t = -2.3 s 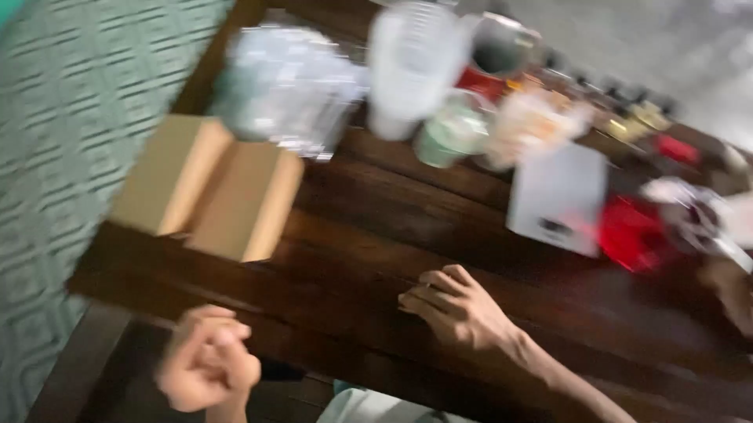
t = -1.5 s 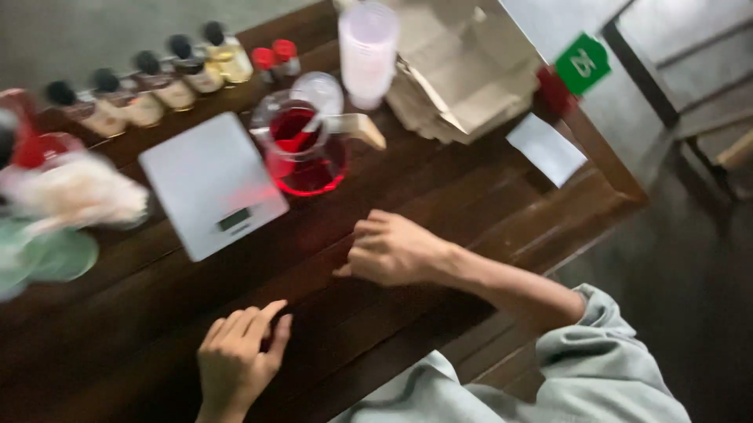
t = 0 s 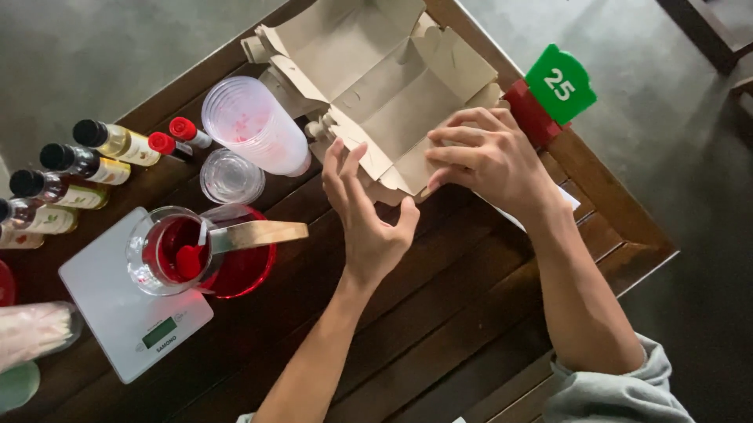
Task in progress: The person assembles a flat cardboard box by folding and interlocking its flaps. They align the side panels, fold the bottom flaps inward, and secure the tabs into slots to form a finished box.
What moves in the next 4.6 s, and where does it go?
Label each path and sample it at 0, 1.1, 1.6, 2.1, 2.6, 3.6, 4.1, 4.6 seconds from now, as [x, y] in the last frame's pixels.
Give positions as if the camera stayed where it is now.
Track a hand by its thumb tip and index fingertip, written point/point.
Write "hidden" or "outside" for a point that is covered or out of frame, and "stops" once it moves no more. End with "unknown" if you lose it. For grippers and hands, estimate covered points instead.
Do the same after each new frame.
flat brown cardboard box blank: [382, 88] [374, 83] [375, 77] [370, 73] [371, 63] [373, 78] [384, 97] [393, 101]
left hand: [409, 201]/[366, 146] [411, 198]/[364, 142] [409, 193]/[365, 169] [406, 191]/[373, 198] [399, 186]/[388, 183] [402, 191]/[394, 179] stops
right hand: [428, 186]/[430, 155] [428, 176]/[429, 154] [428, 147]/[427, 144] [448, 140]/[435, 156] [443, 128]/[445, 142] [471, 128]/[434, 129] [467, 130]/[430, 130] [491, 135]/[454, 127]

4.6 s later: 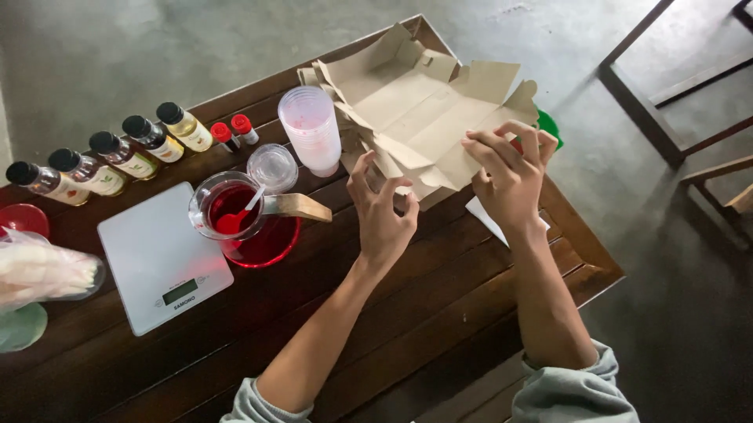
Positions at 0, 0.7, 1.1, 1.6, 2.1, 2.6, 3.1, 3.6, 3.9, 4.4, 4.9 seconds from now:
flat brown cardboard box blank: [426, 110] [482, 136] [551, 153] [542, 281] outside outside outside outside outside outside outside
left hand: [412, 197]/[408, 187] [417, 206]/[421, 198] [427, 233]/[438, 211] outside outside outside outside outside outside outside outside
right hand: [487, 151]/[462, 140] [522, 147]/[532, 157] [625, 183]/[624, 177] [683, 227]/[680, 227] outside outside outside outside/[143, 420] outside/[153, 407] outside/[142, 408] outside

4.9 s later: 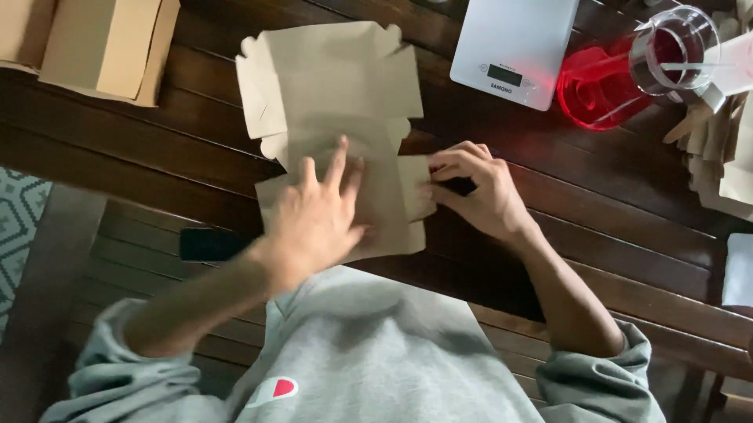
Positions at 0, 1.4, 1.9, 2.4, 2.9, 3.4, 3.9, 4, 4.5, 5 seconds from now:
flat brown cardboard box blank: [339, 141] [392, 162] [405, 186] [398, 173] [390, 174] [396, 167] [406, 162] [411, 161] [399, 180] [398, 179]
left hand: [370, 234]/[359, 168] [367, 107]/[362, 111] [352, 99]/[351, 88] [345, 77]/[341, 78] [349, 90]/[347, 65] [356, 95]/[366, 76] [354, 79]/[374, 70] [355, 78]/[374, 69] [357, 115]/[373, 110] [340, 104]/[353, 97]
right hand: [422, 196]/[428, 163] [471, 163]/[473, 115] [490, 165]/[490, 122] [393, 159]/[412, 93] [415, 125]/[416, 95] [422, 121]/[427, 84] [431, 118]/[431, 95] [428, 118]/[429, 95] [430, 124]/[432, 95] [422, 120]/[425, 90]

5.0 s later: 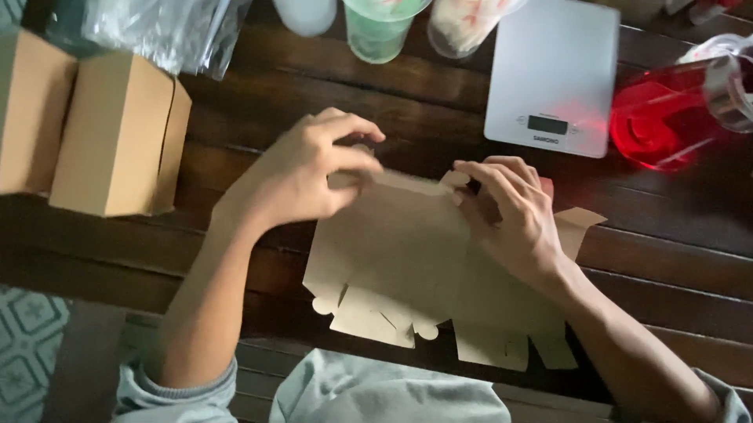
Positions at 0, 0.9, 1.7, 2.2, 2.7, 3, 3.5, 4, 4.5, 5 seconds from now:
flat brown cardboard box blank: [440, 264] [436, 263] [433, 265] [453, 283] [450, 282] [447, 280] [445, 269] [441, 267] [443, 277] [441, 273]
left hand: [363, 187]/[377, 179] [360, 197]/[379, 204] [380, 212]/[387, 200] [398, 237]/[399, 219] [400, 236]/[383, 222] [398, 235]/[385, 219] [396, 228]/[384, 209] [401, 219]/[387, 193] [409, 238]/[399, 118] [390, 238]/[391, 122]
right hand: [459, 192]/[459, 161] [435, 243]/[435, 197] [424, 260]/[415, 203] [420, 260]/[418, 220] [406, 246]/[408, 212] [409, 253]/[409, 215] [417, 253]/[422, 216] [415, 252]/[428, 214] [416, 261]/[404, 222] [417, 266]/[409, 220]

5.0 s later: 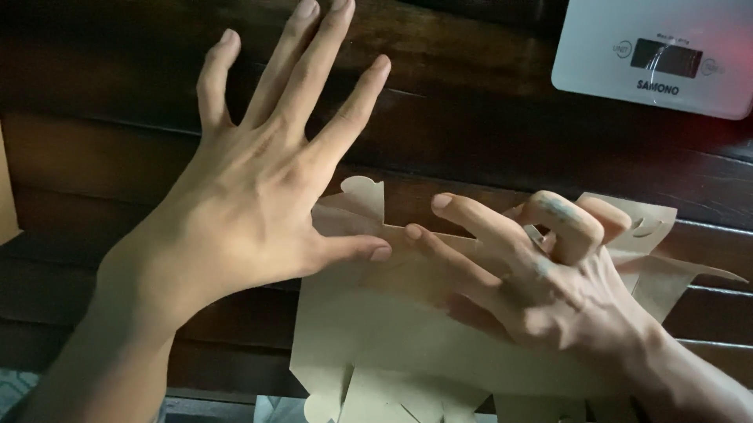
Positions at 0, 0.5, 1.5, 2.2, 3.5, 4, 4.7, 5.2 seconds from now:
flat brown cardboard box blank: [471, 329] [474, 327] [483, 333] [439, 351] [405, 351] stops
left hand: [387, 254]/[385, 56] [380, 254]/[377, 54] [369, 260]/[381, 129] [328, 223]/[312, 188] [325, 239]/[266, 12] [327, 236]/[255, 12] [326, 245]/[255, 10] [335, 240]/[260, 14]
right hand: [428, 293]/[417, 232] [458, 299]/[460, 234] [496, 291]/[493, 259] [415, 286]/[414, 269] [344, 312]/[314, 215] [357, 316]/[329, 226] [358, 344]/[356, 231] [359, 267]/[330, 226]

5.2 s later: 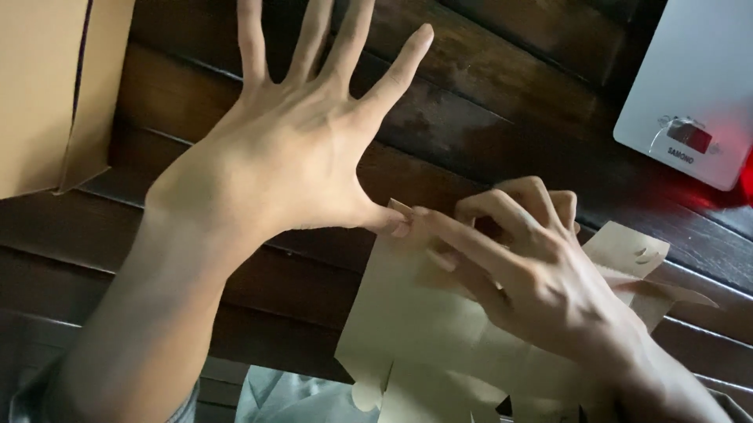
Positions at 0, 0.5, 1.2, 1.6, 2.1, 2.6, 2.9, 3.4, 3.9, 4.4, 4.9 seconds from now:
flat brown cardboard box blank: [494, 331] [496, 339] [497, 336] [498, 341] [498, 344] [501, 346] [505, 346] [505, 345] [504, 344] [492, 337] [516, 344]
left hand: [418, 230]/[427, 24] [404, 226]/[429, 27] [420, 229]/[427, 25] [422, 235]/[426, 28] [408, 237]/[425, 29] [409, 239]/[431, 29] [407, 243]/[433, 30] [409, 242]/[436, 28] [410, 245]/[435, 30] [392, 217]/[431, 42] [496, 236]/[482, 216]
right hand: [443, 256]/[427, 215] [430, 256]/[400, 204] [442, 260]/[414, 210] [455, 280]/[433, 223] [466, 299]/[451, 229] [493, 313]/[470, 242] [511, 311]/[484, 247] [525, 325]/[509, 255] [538, 328]/[522, 259] [560, 287]/[609, 181] [531, 279]/[580, 218]

